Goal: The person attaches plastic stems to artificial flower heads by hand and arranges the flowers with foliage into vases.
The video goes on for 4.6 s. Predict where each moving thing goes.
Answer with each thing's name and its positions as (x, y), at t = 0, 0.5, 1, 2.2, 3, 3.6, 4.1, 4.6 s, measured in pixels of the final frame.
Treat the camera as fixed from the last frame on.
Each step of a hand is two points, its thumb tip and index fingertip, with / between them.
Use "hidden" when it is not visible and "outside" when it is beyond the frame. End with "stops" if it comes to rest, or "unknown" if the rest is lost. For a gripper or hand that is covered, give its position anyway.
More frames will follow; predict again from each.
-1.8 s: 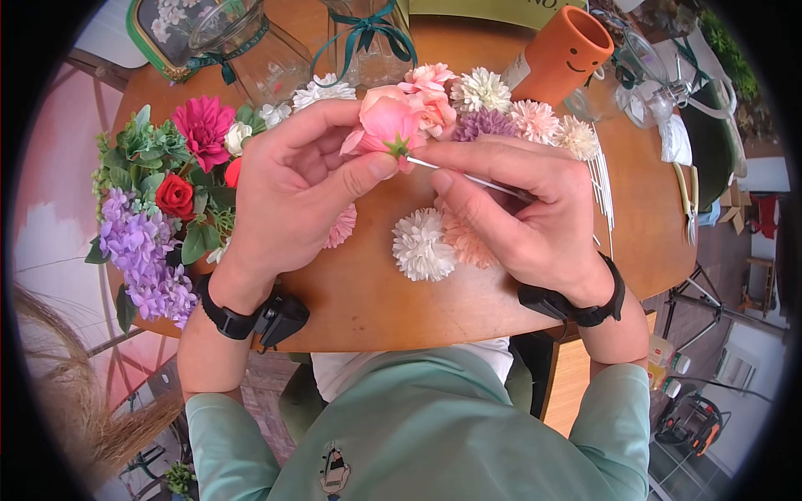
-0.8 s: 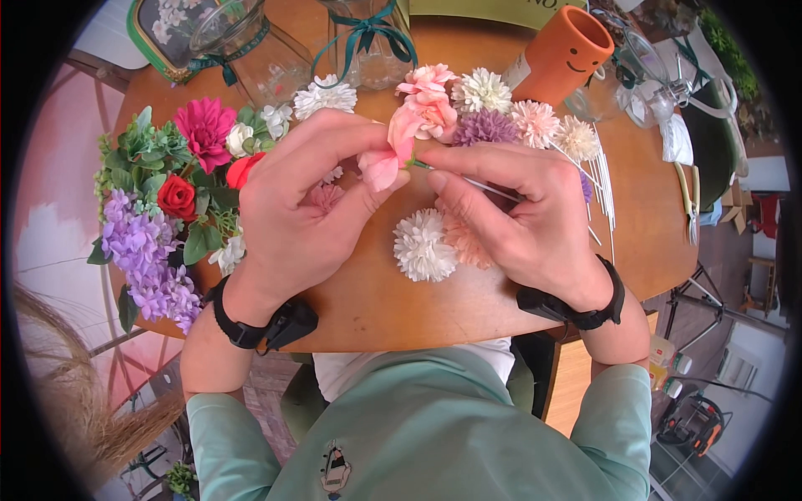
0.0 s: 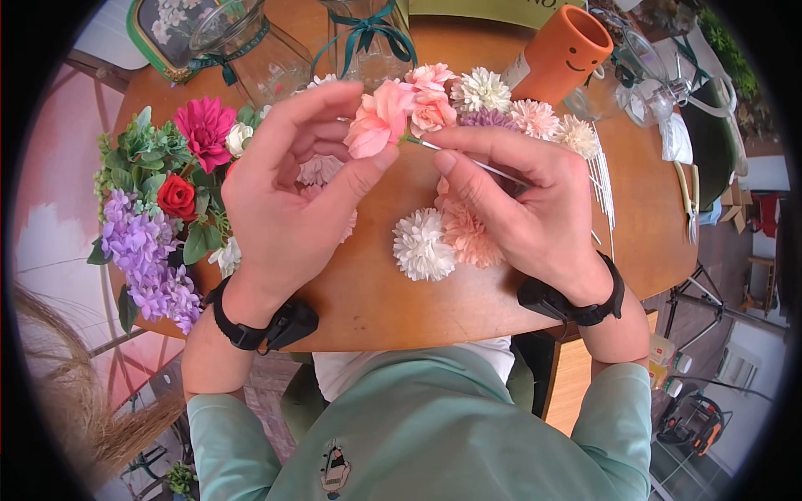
pink rose head: (380, 120) (395, 134) (399, 147) (397, 141) (371, 125) (375, 127) (379, 131) (379, 132)
white plastic stem: (476, 163) (481, 173) (484, 181) (486, 175) (478, 141) (490, 109) stops
left hand: (374, 153)/(362, 99) (386, 159)/(379, 139) (389, 169)/(386, 148) (371, 164)/(380, 141) (362, 138)/(362, 118) (360, 134)/(365, 118) (365, 137)/(369, 123) (366, 137)/(370, 122)
right hand: (449, 164)/(434, 143) (445, 165)/(428, 155) (443, 175)/(424, 159) (444, 169)/(436, 160) (472, 135)/(472, 120) (534, 95)/(510, 84) (537, 98)/(512, 84) (531, 101)/(512, 87)

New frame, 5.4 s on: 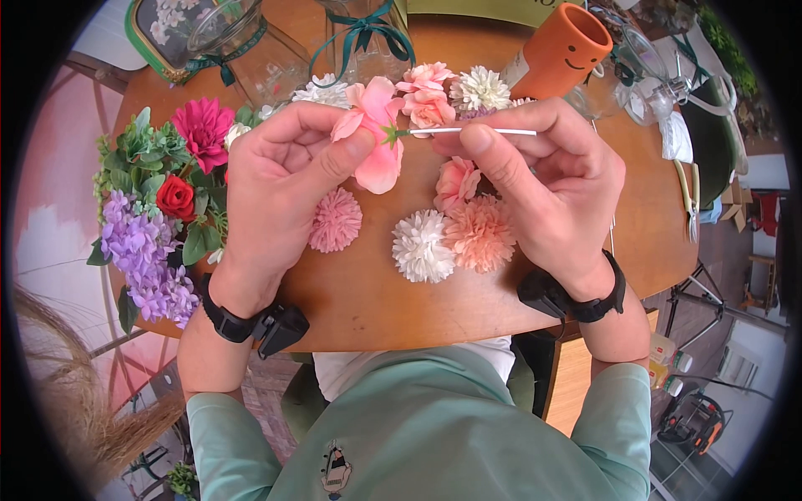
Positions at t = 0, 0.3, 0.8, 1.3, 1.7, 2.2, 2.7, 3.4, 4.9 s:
pink rose head: (373, 130) (360, 120) (395, 131) (395, 121) (408, 142) (400, 139) (396, 145) (406, 164) (381, 190)
white plastic stem: (472, 129) (469, 122) (434, 154) (431, 150) (429, 157) (427, 166) hidden hidden (440, 115)
pale lilac pompom flower head: (322, 169) (322, 169) (322, 169) (322, 169) (322, 169) (322, 169) (322, 169) (324, 154) (350, 128)
left hand: (356, 137)/(365, 122) (349, 129)/(350, 110) (390, 169)/(382, 117) (377, 160)/(360, 104) (391, 170)/(381, 121) (381, 176)/(371, 121) (366, 159)/(363, 120) (325, 161)/(325, 116) (352, 135)/(347, 99)
right hand: (474, 141)/(473, 130) (480, 133)/(480, 125) (445, 166)/(439, 153) (448, 163)/(433, 149) (438, 173)/(438, 160) (433, 178)/(433, 164) (442, 172)/(434, 161) (464, 172)/(458, 156) (610, 167)/(614, 174)

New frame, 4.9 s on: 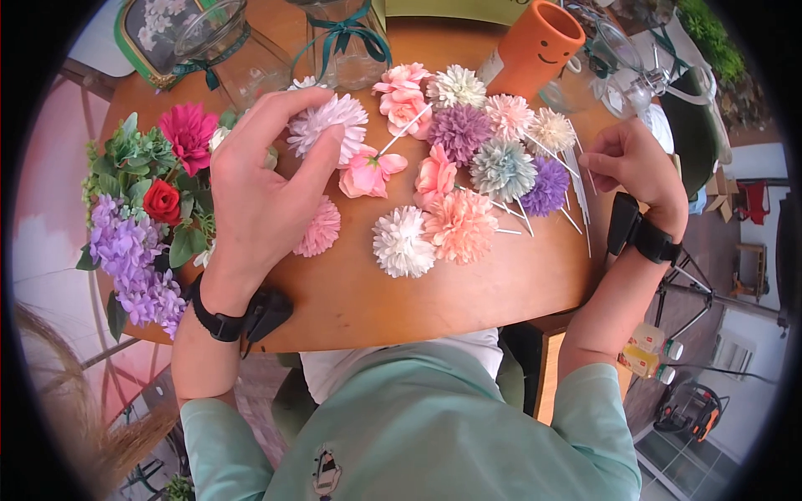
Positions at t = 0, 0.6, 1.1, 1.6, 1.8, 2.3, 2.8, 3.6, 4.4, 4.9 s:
pale lilac pompom flower head: (328, 127) (343, 115) (358, 132) (362, 136) (363, 137) (364, 135) (359, 128) (370, 143) (390, 185) (390, 185)
white plastic stem: (586, 165) (442, 154) (448, 162) (447, 165) (446, 166) (447, 166) (451, 173) (450, 177) (461, 182) (461, 182)
pink pompom flower head: (316, 227) (316, 227) (316, 227) (316, 227) (316, 227) (316, 227) (316, 227) (316, 227) (306, 189) (329, 143)
left hand: (330, 133)/(325, 99) (301, 117)/(320, 80) (318, 134)/(334, 95) (328, 138)/(342, 99) (329, 136)/(343, 100) (332, 135)/(344, 99) (333, 141)/(339, 112) (347, 151)/(351, 123) (298, 218)/(310, 167) (330, 168)/(320, 124)
right hand: (588, 159)/(592, 165) (470, 166)/(456, 152) (438, 165)/(434, 158) (432, 167)/(430, 161) (432, 168)/(428, 161) (434, 171)/(427, 160) (436, 173)/(429, 162) (425, 178)/(416, 160) (483, 161)/(482, 144) (577, 180)/(593, 177)

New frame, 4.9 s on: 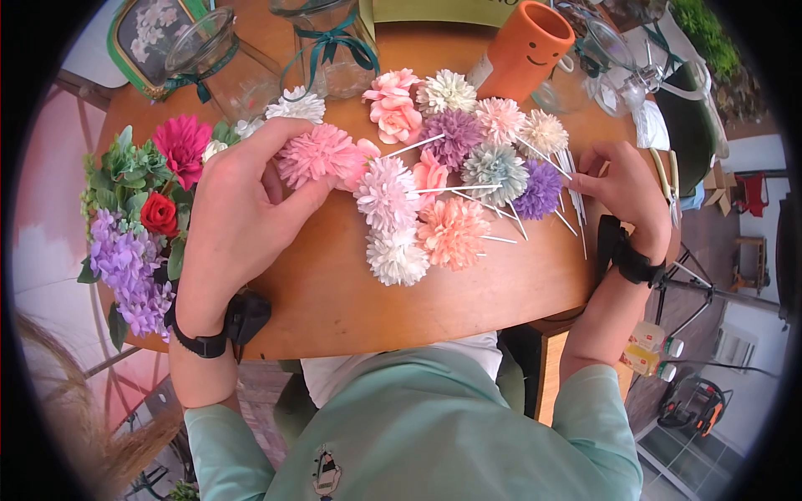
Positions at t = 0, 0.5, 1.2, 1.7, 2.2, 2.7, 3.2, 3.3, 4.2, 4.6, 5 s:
pink pompom flower head: (317, 157) (300, 134) (320, 133) (324, 139) (324, 140) (327, 139) (334, 146) (337, 146) (327, 226) (331, 231) (331, 231)
white plastic stem: hidden (579, 158) (402, 130) (377, 177) (381, 173) (385, 177) (385, 179) (386, 179) (360, 222) (399, 229) (399, 229)
white pompom flower head: (296, 108) (296, 108) (296, 108) (296, 108) (296, 108) (296, 108) (296, 108) (296, 108) (296, 108) (294, 137) (300, 141)
left hand: (321, 180)/(309, 136) (309, 158)/(293, 113) (273, 121)/(324, 95) (265, 127)/(326, 98) (267, 119)/(325, 97) (275, 126)/(318, 98) (299, 151)/(318, 105) (300, 152)/(317, 106) (299, 154)/(303, 106) (292, 154)/(291, 126) (295, 152)/(293, 123)
right hand: (571, 181)/(588, 178) (585, 172)/(587, 177) (405, 176)/(398, 159) (391, 200)/(384, 190) (394, 198)/(387, 188) (397, 197)/(395, 198) (395, 196)/(396, 206) (394, 195)/(394, 206) (380, 230)/(392, 226) (564, 144)/(579, 152) (564, 192)/(587, 187)

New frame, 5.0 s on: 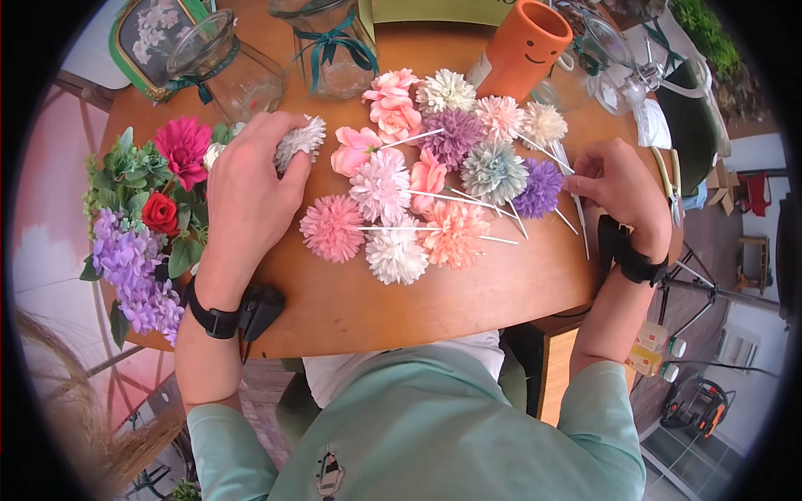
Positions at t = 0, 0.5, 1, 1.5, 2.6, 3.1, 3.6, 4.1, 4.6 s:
white pompom flower head: (301, 140) (300, 141) (299, 138) (316, 129) (321, 142) (325, 144) (335, 156) (342, 158) (443, 45)
white plastic stem: hidden (578, 176) (593, 152) (570, 74) (367, 167) (370, 175) (388, 197) (407, 221) (475, 130)
left hand: (296, 152)/(294, 122) (296, 153)/(294, 124) (296, 149)/(293, 122) (309, 134)/(311, 94) (323, 157)/(322, 107) (322, 169)/(321, 112) (326, 192)/(336, 137) (326, 194)/(341, 139) (322, 174)/(337, 103)
right hand: (565, 191)/(588, 186) (578, 184)/(580, 186) (600, 171)/(602, 174) (560, 118)/(525, 96) (387, 192)/(382, 186) (388, 192)/(382, 193) (382, 195)/(388, 220) (383, 196)/(386, 218) (468, 122)/(467, 124)

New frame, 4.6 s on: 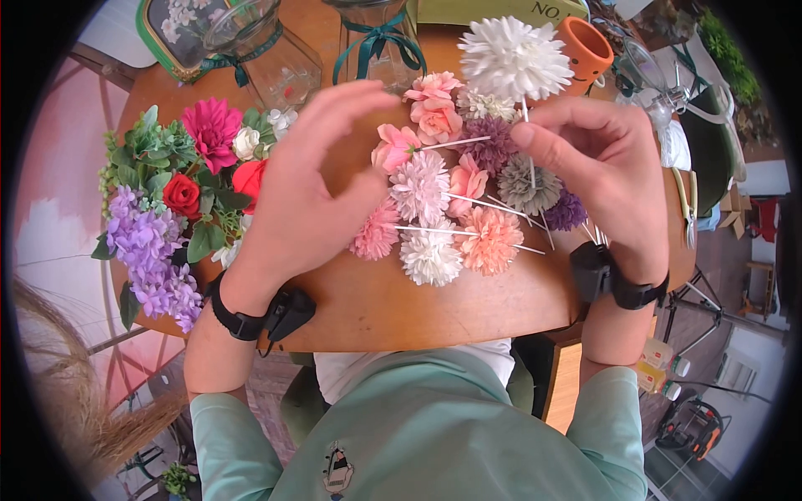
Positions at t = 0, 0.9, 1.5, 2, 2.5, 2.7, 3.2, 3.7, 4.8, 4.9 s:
white plastic stem: (455, 143) (414, 120) hidden hidden hidden hidden hidden hidden hidden hidden
pale lilac pompom flower head: (421, 187) (391, 199) (379, 204) stops
white plastic stem: (480, 202) (438, 230) stops
pink pompom flower head: (375, 229) (354, 244) (343, 219) (343, 219) (343, 219) (343, 219) (343, 219) (343, 219) hidden hidden
white plastic stem: (436, 230) (418, 238) (411, 242) stops
white pompom flower head: (515, 59) (467, 175) (436, 190) stops
white plastic stem: (529, 143) (496, 194) (489, 222) stops
cream pompom flower head: (485, 105) (485, 105) (485, 105) (485, 105) (442, 111) (457, 105) (440, 94) (449, 85) (407, 100) (402, 98)
white plastic stem: hidden hidden hidden hidden hidden hidden (612, 192) (619, 180) (466, 121) (464, 121)
peach rose head: (437, 120) (437, 120) (401, 117) (450, 132) stops
mauve pompom flower: (489, 144) (489, 144) (489, 144) (489, 144) (489, 144) (489, 144) (470, 130) (501, 151) hidden hidden
left hand: (367, 169)/(390, 99) (395, 143)/(427, 104) (409, 122)/(412, 109) (418, 128)/(451, 87) (438, 124)/(446, 99) (476, 141)/(464, 101) (458, 110)/(456, 98) (441, 109)/(459, 81) (391, 115)/(390, 79) (386, 111)/(391, 85)
right hand: (519, 134)/(516, 135) (508, 208)/(513, 196) (612, 183)/(622, 180) (594, 196)/(605, 197) (601, 204)/(607, 203) (600, 204)/(606, 203) (613, 183)/(615, 182) (614, 171)/(613, 166) (474, 134)/(467, 130) (475, 138)/(464, 130)

